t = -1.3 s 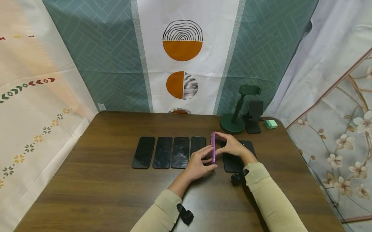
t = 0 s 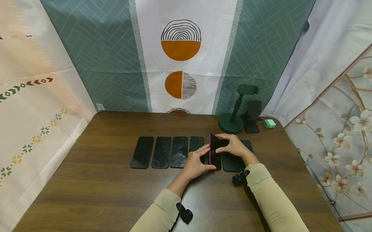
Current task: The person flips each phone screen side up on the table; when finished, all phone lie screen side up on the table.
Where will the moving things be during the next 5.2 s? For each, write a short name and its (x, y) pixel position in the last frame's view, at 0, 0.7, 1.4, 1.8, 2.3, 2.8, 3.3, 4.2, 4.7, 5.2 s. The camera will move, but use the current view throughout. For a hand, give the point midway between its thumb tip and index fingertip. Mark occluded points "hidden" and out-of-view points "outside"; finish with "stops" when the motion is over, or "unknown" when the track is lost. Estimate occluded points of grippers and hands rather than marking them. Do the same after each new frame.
left hand: (211, 158) (210, 161) (210, 161) (216, 158) (224, 160) (231, 161) (239, 166) (238, 163) (237, 160) (236, 158)
right hand: (214, 143) (213, 144) (213, 143) (223, 139) (231, 142) (231, 144) (231, 144) (234, 141) stops

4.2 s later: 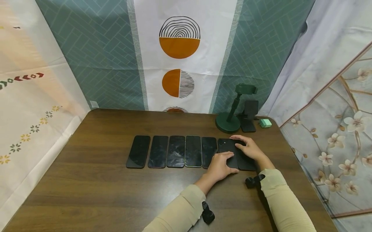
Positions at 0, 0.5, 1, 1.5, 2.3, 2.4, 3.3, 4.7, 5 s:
left hand: (235, 162) (235, 160) (234, 157) (231, 155) (226, 152) (226, 152) (223, 156) (245, 164) (245, 164)
right hand: (231, 141) (233, 142) (232, 142) (228, 142) (229, 142) (229, 142) (226, 143) (242, 143) (244, 142)

